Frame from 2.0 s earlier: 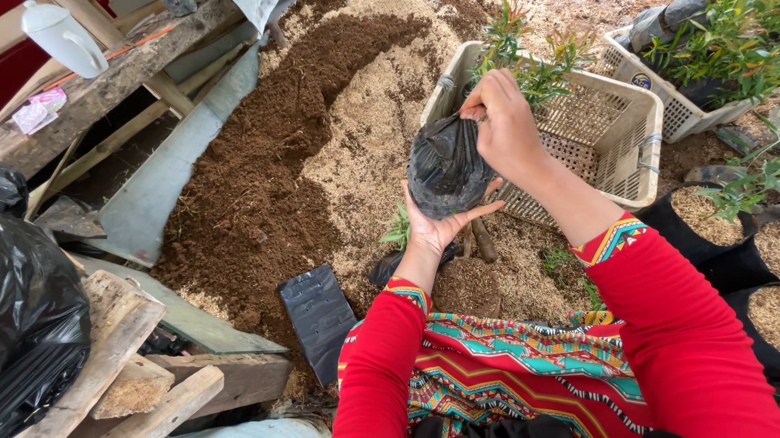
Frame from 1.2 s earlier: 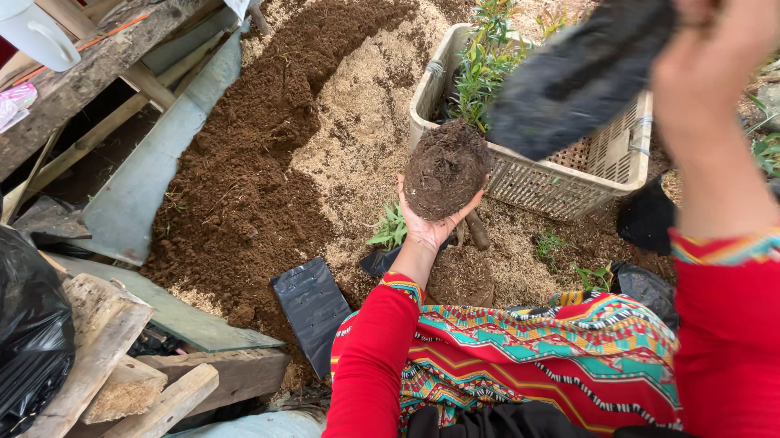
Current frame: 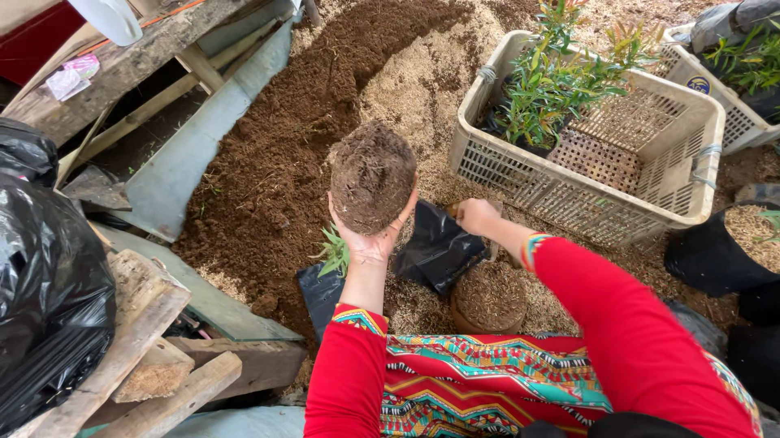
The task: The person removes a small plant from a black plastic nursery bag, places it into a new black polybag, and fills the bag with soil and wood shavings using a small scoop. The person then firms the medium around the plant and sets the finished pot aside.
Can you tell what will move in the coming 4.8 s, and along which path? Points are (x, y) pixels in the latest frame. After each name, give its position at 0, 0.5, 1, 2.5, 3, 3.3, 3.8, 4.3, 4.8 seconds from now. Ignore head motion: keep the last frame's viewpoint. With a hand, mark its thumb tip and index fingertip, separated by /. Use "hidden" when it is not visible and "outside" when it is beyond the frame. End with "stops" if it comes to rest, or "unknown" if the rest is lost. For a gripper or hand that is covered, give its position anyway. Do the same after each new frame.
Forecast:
small leafy plant with root ball: (369, 183) (390, 185) (451, 203) (412, 194) (406, 191) (421, 191) (458, 199) (461, 202) (492, 239)
new black polybag: (436, 249) (499, 239) (491, 277) (447, 269) (458, 264) (472, 262) (498, 279) (522, 267) (526, 286)
left hand: (328, 190)/(368, 162) (345, 190)/(385, 167) (401, 193)/(449, 181) (365, 193)/(413, 179) (358, 191)/(406, 175) (370, 190)/(419, 172) (406, 196)/(459, 178) (413, 196)/(464, 180) (443, 218)/(494, 218)
right hand: (458, 223)/(459, 222) (540, 270)/(542, 265) (564, 286)/(540, 266) (415, 210)/(421, 206) (461, 219)/(469, 206) (504, 266)/(502, 256) (526, 287)/(526, 261) (513, 314)/(483, 298) (493, 323)/(471, 288)

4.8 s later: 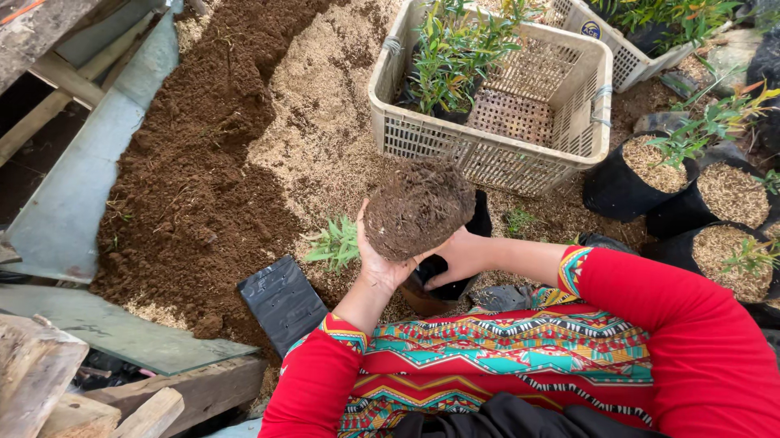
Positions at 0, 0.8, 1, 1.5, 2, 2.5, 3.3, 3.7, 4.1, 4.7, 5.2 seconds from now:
small leafy plant with root ball: (414, 212) (389, 239) (407, 248) (402, 207) (446, 222) (457, 216) (465, 209) (475, 207) (485, 168) (468, 203) (457, 209)
new black polybag: (461, 249) (428, 282) (428, 275) (440, 276) (437, 274) (426, 265) (431, 245) (426, 239) (445, 238) (437, 265) (426, 261)
left hand: (361, 200)/(414, 191) (368, 220)/(388, 228) (398, 233)/(392, 230) (432, 243)/(424, 239) (443, 247)/(424, 226) (429, 249)/(408, 217) (409, 266)/(401, 263) (403, 214)/(373, 214) (396, 253)/(396, 264) (397, 247)/(391, 245) (384, 249)/(375, 253)
right hand: (432, 292)/(407, 263) (458, 259)/(443, 241) (450, 276)/(440, 261) (458, 271)/(449, 272) (453, 235)/(438, 248) (439, 236)/(440, 247) (471, 232)/(479, 231) (465, 241)/(476, 241) (476, 219)/(490, 217) (476, 257)/(490, 252) (480, 219)/(482, 215)

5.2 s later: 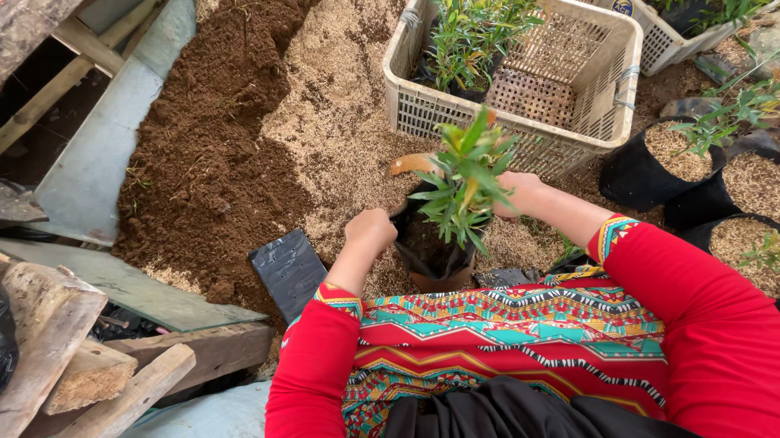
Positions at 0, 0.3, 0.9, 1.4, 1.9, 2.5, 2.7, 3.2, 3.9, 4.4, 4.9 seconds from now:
small leafy plant with root ball: (466, 189) (472, 221) (468, 215) (461, 208) stops
small orange and white plastic scoop: (416, 164) (416, 164) (416, 164) (424, 176) (411, 178) (374, 140) (380, 162) (402, 160) (436, 182) (432, 184) (418, 169)
left hand: (392, 226)/(383, 230) (404, 218)/(383, 194) (403, 270)/(406, 275) (364, 230)/(357, 227) (388, 214)/(368, 198) (370, 208)/(363, 203) (366, 212)/(357, 203) (373, 204)/(363, 200) (386, 203)/(369, 204) (384, 189)/(372, 195) (403, 163)/(393, 155)
right hand: (491, 201)/(493, 198) (484, 197)/(484, 192) (507, 249)/(516, 245) (441, 182)/(457, 184) (426, 181)/(428, 171) (402, 152)/(370, 122) (405, 180)/(375, 152) (421, 180)/(405, 145) (442, 180)/(460, 176) (442, 184)/(449, 181) (425, 159)/(416, 165)

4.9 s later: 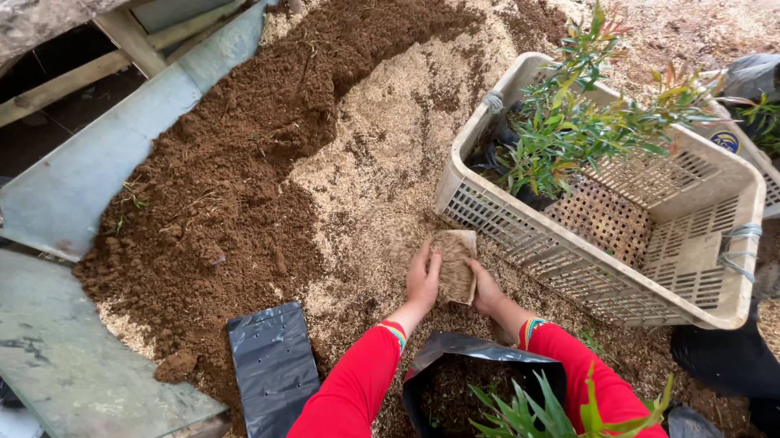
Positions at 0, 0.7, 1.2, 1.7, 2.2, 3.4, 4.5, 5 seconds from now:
new black polybag: (481, 387) (481, 387) (464, 396) (459, 394) (460, 389) (446, 388) stops
small orange and white plastic scoop: (455, 265) (525, 257) (634, 326) (571, 353) (552, 316) (573, 426) (548, 367) (540, 363)
left hand: (438, 253)/(428, 237) (425, 269)/(440, 265) (482, 365)/(489, 339) (469, 342)/(469, 327) (466, 350)/(473, 329) (390, 305)/(395, 301) (472, 288)/(453, 289) (492, 308)/(463, 287)
right hand: (464, 253)/(450, 254) (563, 241)/(536, 251) (673, 309)/(640, 303) (584, 327)/(584, 319) (538, 317)/(562, 284) (582, 431)/outside (560, 372)/(562, 347) (547, 359)/(563, 348)

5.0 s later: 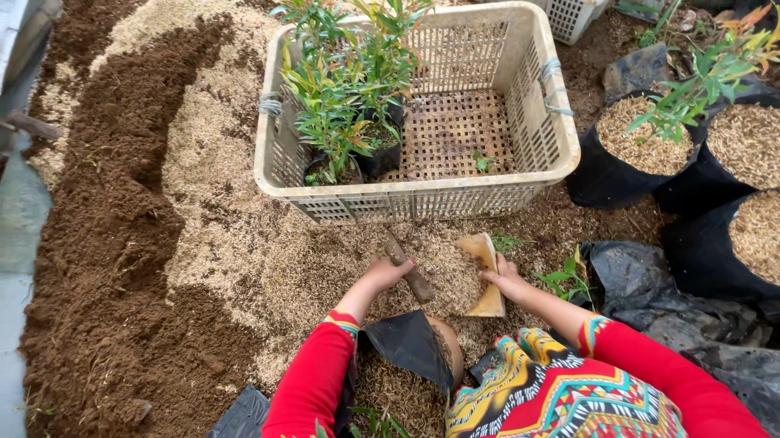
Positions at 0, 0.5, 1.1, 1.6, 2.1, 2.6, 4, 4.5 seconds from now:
small orange and white plastic scoop: (484, 275) (484, 278) (484, 278) (484, 278) (484, 278) (484, 278) (460, 274) (430, 259)
cream plastic crate with seedlings: (417, 112) (416, 112) (430, 104) (427, 103) (432, 100) (434, 96) (429, 112) (429, 112)
wooden-handled hand hoe: (409, 270) (406, 268) (406, 268) (401, 272) (338, 263) (273, 300) (241, 370) (241, 370)
left hand: (416, 261)/(389, 256) (326, 188)/(320, 182) (357, 228)/(350, 221) (406, 255)/(367, 244) (354, 263)/(343, 255) (283, 319)/(273, 314) (375, 263)/(372, 261) (380, 251)/(382, 236)
right hand: (481, 271)/(494, 250) (503, 221)/(508, 191) (443, 174)/(453, 157) (433, 165)/(451, 153) (441, 157)/(458, 139) (444, 150)/(463, 139) (461, 263)/(461, 252) (457, 252)/(460, 235)

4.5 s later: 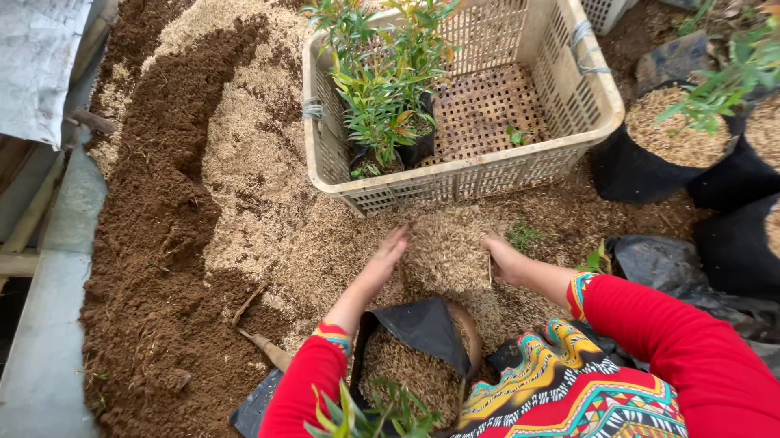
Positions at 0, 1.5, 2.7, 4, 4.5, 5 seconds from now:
small leafy plant with root ball: (378, 414) (378, 414) (378, 414) (378, 414) (248, 380) (329, 376)
new black polybag: (411, 363) (403, 339) (406, 354) (409, 350) (413, 328) (410, 322)
small orange and white plastic scoop: (453, 252) (461, 238) (432, 259) (495, 279) (500, 287) (500, 287)
left hand: (404, 241)/(406, 227) (421, 363)/(424, 363) (420, 360)/(414, 361) (399, 331)/(391, 315) (383, 317)/(374, 315) (346, 319)/(329, 303)
right hand: (480, 245)/(484, 229) (492, 213)/(478, 222) (404, 241)/(425, 213) (437, 275)/(479, 268) (451, 286)/(474, 288) (459, 272)/(486, 269)

